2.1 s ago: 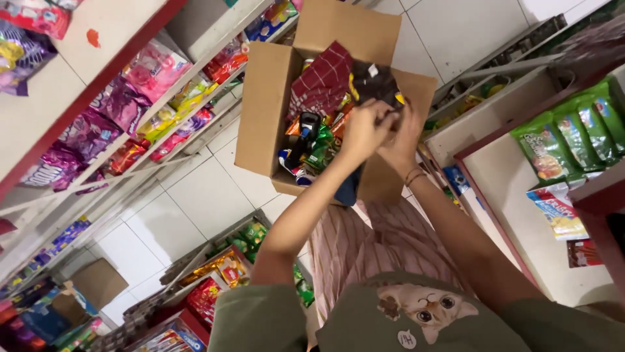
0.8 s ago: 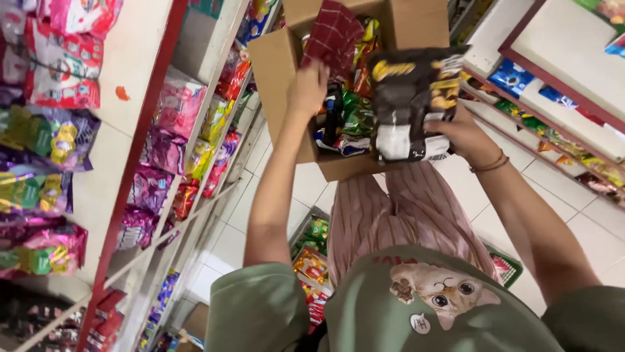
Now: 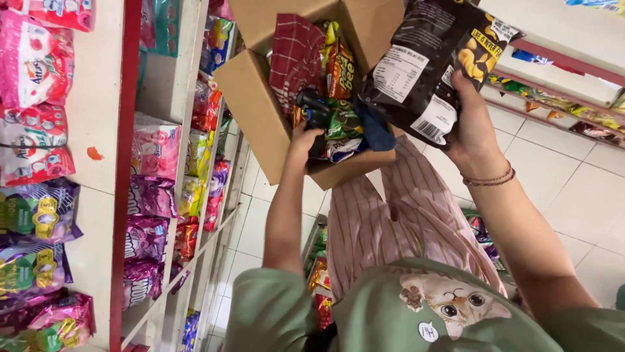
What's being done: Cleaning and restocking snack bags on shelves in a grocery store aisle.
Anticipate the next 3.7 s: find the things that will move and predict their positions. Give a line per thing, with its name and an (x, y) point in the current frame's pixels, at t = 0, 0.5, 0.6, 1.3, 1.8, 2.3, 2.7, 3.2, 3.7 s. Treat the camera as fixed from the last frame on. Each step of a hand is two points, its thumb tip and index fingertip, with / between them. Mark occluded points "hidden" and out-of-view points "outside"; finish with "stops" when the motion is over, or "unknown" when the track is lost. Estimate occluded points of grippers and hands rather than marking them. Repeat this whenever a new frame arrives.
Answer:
black Chitato chip bag: (437, 68) (437, 71) (437, 73) (465, 78) (516, 105) outside outside outside outside
black barcode scanner: (312, 115) (390, 207) (402, 219) (327, 117) hidden hidden hidden hidden hidden
left hand: (322, 131)/(317, 123) (373, 256)/(388, 212) (377, 268)/(395, 230) (336, 139)/(312, 110) (356, 134)/(349, 113) outside outside outside outside
right hand: (458, 73)/(435, 69) (452, 70)/(442, 57) (450, 71)/(443, 57) (472, 91)/(476, 74) (515, 123)/(522, 110) (606, 236)/outside outside outside outside

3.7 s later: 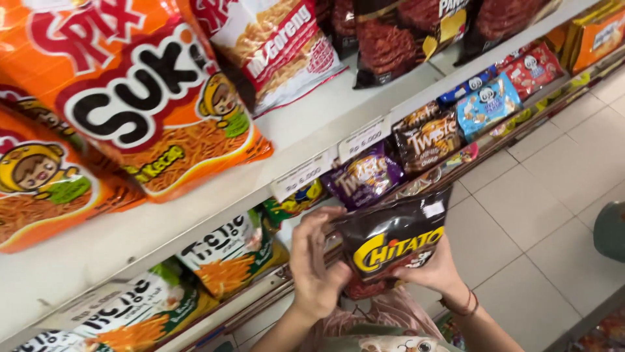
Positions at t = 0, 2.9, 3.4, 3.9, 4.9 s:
black Chitato chip bag: (393, 244) hidden (460, 15) (457, 31) hidden
right hand: (392, 273)/(399, 228) (493, 12)/outside (490, 17)/outside (504, 21)/(485, 1) outside

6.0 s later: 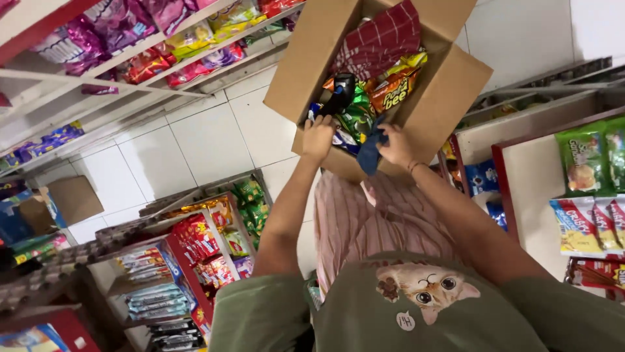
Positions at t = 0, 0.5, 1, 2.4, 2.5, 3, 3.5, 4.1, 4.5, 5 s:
blue and white Happy Tos chip bag: (340, 139) (346, 137) (396, 135) (420, 220) (429, 223) (439, 239) (439, 246) (479, 335) outside outside
blue cloth: (371, 149) (371, 152) hidden (409, 182) (405, 163) (395, 191) (367, 250) (465, 336) outside (449, 336)
left hand: (330, 129)/(331, 126) (335, 123)/(338, 120) (385, 79)/(387, 76) (398, 191)/(416, 117) (383, 192)/(396, 127) (377, 221)/(410, 177) (314, 281)/(376, 272) (463, 326)/(504, 299) outside (401, 326)/(438, 338)
right hand: (377, 142)/(378, 126) (357, 161)/(364, 129) (390, 156)/(417, 130) (410, 223)/(436, 222) (415, 227)/(441, 226) (419, 237)/(445, 242) (420, 251)/(451, 257) (461, 327)/(485, 331) outside outside

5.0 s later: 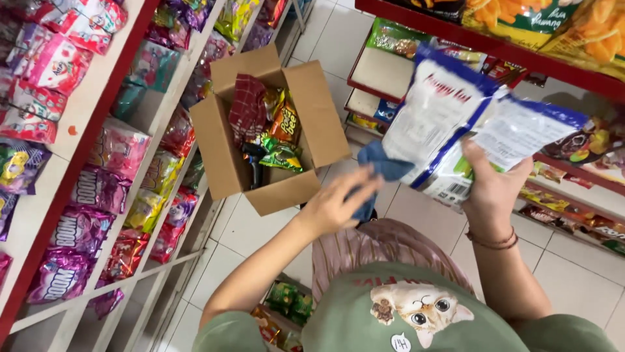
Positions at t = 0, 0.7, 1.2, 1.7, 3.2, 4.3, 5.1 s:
blue and white Happy Tos chip bag: (474, 127) (468, 142) (477, 117) (401, 148) (449, 159) (394, 170) (424, 149)
blue cloth: (376, 174) (425, 122) (384, 165) (409, 140) (377, 186) (429, 150) (384, 197)
left hand: (362, 211)/(377, 186) (413, 183)/(427, 131) (379, 198)/(379, 169) (409, 188)/(411, 145) (386, 229)/(371, 197) (418, 195)/(428, 168) (372, 219)/(372, 208)
right hand: (468, 144)/(492, 127) (460, 153)/(479, 137) (472, 142)/(499, 124) (451, 145)/(417, 133) (491, 133)/(449, 110) (452, 149)/(422, 142) (488, 111)/(443, 101)

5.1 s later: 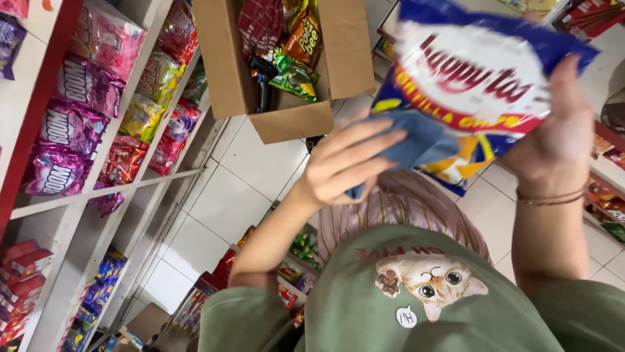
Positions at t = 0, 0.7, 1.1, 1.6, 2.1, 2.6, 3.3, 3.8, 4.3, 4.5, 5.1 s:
blue and white Happy Tos chip bag: (474, 93) (466, 89) (449, 92) (378, 81) (376, 59) (387, 28) (382, 125) (375, 108) (366, 54) (361, 95) (383, 60)
blue cloth: (412, 145) (423, 144) (311, 100) (282, 5) (272, 16) (282, 46) (289, 67) stops
red checked cloth: (261, 23) (261, 23) (261, 23) (261, 23) (261, 23) (261, 23) (271, 16) outside (319, 57) (315, 19) (329, 59)
left hand: (390, 169)/(395, 155) (379, 166)/(407, 140) (303, 127)/(304, 95) (298, 52)/outside (253, 70)/(265, 21) (280, 63)/(291, 42) (298, 9)/outside outside (289, 110)/(320, 48) (297, 91)/(318, 28) (310, 109)/(337, 55)
right hand: (580, 53)/(522, 30) (543, 72)/(501, 55) (528, 73)/(494, 52) (363, 103)/(395, 63) (367, 72)/(400, 42) (390, 43)/(426, 17) (381, 133)/(405, 129) (373, 112)/(392, 105) (340, 85)/(357, 68) (345, 94)/(363, 80) (347, 109)/(371, 85)

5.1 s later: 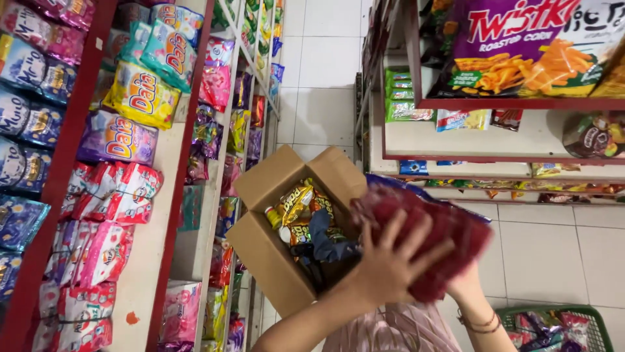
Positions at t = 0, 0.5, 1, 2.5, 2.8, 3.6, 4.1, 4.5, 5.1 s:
blue and white Happy Tos chip bag: (435, 210) (437, 214) (459, 226) (471, 236) (478, 250) (437, 222) (389, 236) (409, 234) (428, 236)
blue cloth: (330, 240) (330, 240) (330, 240) (330, 240) (330, 240) (330, 240) (330, 240) (328, 242) (327, 253)
red checked cloth: (425, 240) (438, 264) (391, 267) (482, 263) (423, 206) (290, 216) (290, 232) stops
left hand: (436, 284)/(439, 237) (447, 307)/(456, 266) (429, 350)/(428, 329) (520, 318)/(522, 286) (428, 241)/(396, 208) (303, 222)/(285, 204) (368, 219)/(354, 198) (316, 233)/(309, 233) (313, 268)/(310, 266)
right hand: (434, 258)/(439, 230) (450, 255)/(438, 231) (488, 242)/(458, 223) (504, 289)/(480, 250) (503, 305)/(480, 255) (466, 269)/(456, 233) (413, 259)/(405, 227) (414, 245)/(418, 226) (436, 245)/(439, 230)

